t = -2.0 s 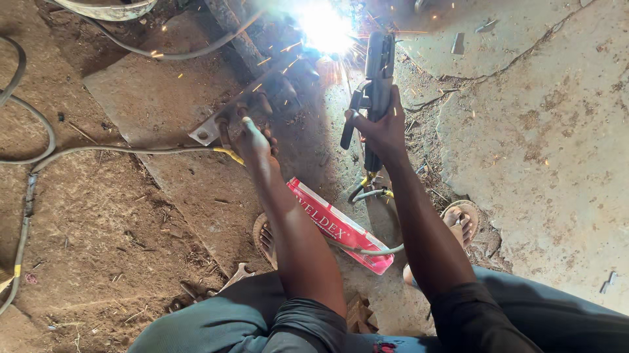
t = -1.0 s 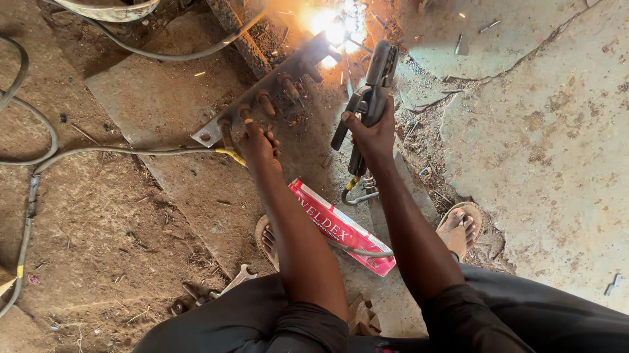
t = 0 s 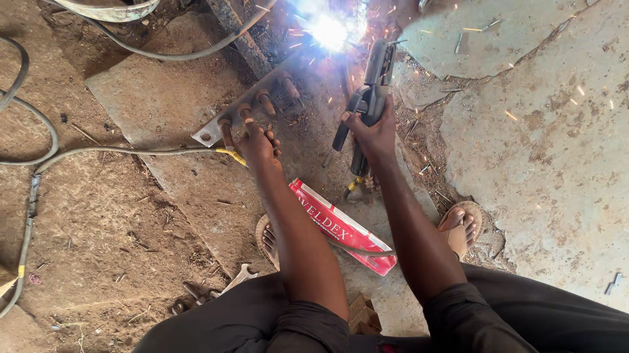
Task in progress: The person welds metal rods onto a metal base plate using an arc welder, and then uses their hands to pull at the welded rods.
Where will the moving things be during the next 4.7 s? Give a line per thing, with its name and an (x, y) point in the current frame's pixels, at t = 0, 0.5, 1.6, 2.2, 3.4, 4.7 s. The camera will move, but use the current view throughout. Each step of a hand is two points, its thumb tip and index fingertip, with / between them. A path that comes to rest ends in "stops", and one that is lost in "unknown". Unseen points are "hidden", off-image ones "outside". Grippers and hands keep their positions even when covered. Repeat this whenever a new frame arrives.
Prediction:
black electrode holder with cable: (372, 101) (373, 99) (369, 97) (368, 97) (365, 97) (403, 124)
left hand: (246, 119)/(265, 130) (248, 120)/(264, 131) (245, 118)/(262, 134) (242, 114)/(225, 99) (243, 118)/(249, 109) (243, 122)/(261, 137)
right hand: (345, 115)/(368, 96) (346, 112)/(368, 94) (342, 110)/(362, 91) (337, 111)/(349, 98) (338, 115)/(353, 90) (415, 110)/(408, 100)

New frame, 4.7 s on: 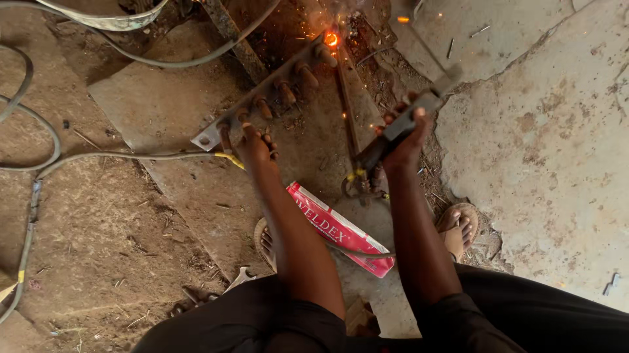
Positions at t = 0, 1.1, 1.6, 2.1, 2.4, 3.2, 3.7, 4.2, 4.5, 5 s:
black electrode holder with cable: (405, 123) (535, 120) stops
metal plate with row of bolts: (262, 94) (284, 91) (282, 95) (283, 89) (284, 88) (282, 87) (281, 88) (283, 89) (279, 88) (284, 85)
short rusty bolt with nuts: (375, 177) (396, 167) (393, 141) (369, 60) (366, 52) (362, 42) (362, 43) (358, 48) (357, 47) (402, 110)
left hand: (243, 122)/(261, 137) (254, 123)/(270, 134) (254, 126)/(273, 137) (257, 125)/(276, 137) (258, 125)/(278, 136) (260, 122)/(280, 136) (262, 121)/(282, 134) (264, 121)/(283, 132) (261, 121)/(281, 132) (263, 120)/(276, 127)
right hand: (417, 109)/(410, 98) (369, 180)/(397, 176) (399, 149)/(395, 152) (391, 66)/(383, 65) (384, 57)/(383, 59) (373, 54)/(376, 48) (373, 49)/(378, 59) (371, 45)/(378, 66) (370, 47)/(373, 70) (422, 120)/(416, 137)

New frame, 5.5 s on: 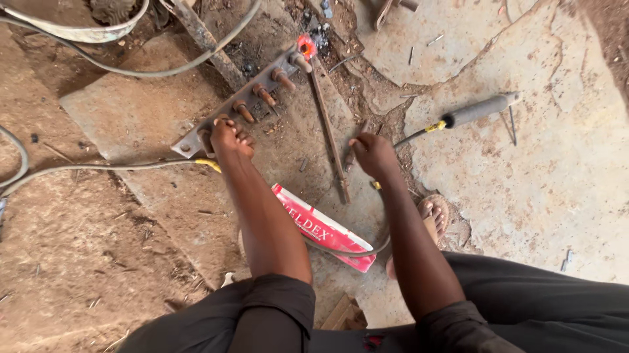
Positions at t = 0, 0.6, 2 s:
metal plate with row of bolts: (244, 98) (277, 112) (113, 56)
left hand: (223, 116)/(230, 123) (267, 140)/(259, 137) (160, 83)/(84, 83)
right hand: (355, 140)/(352, 146) (320, 154)/(303, 161) (165, 59)/(202, 37)

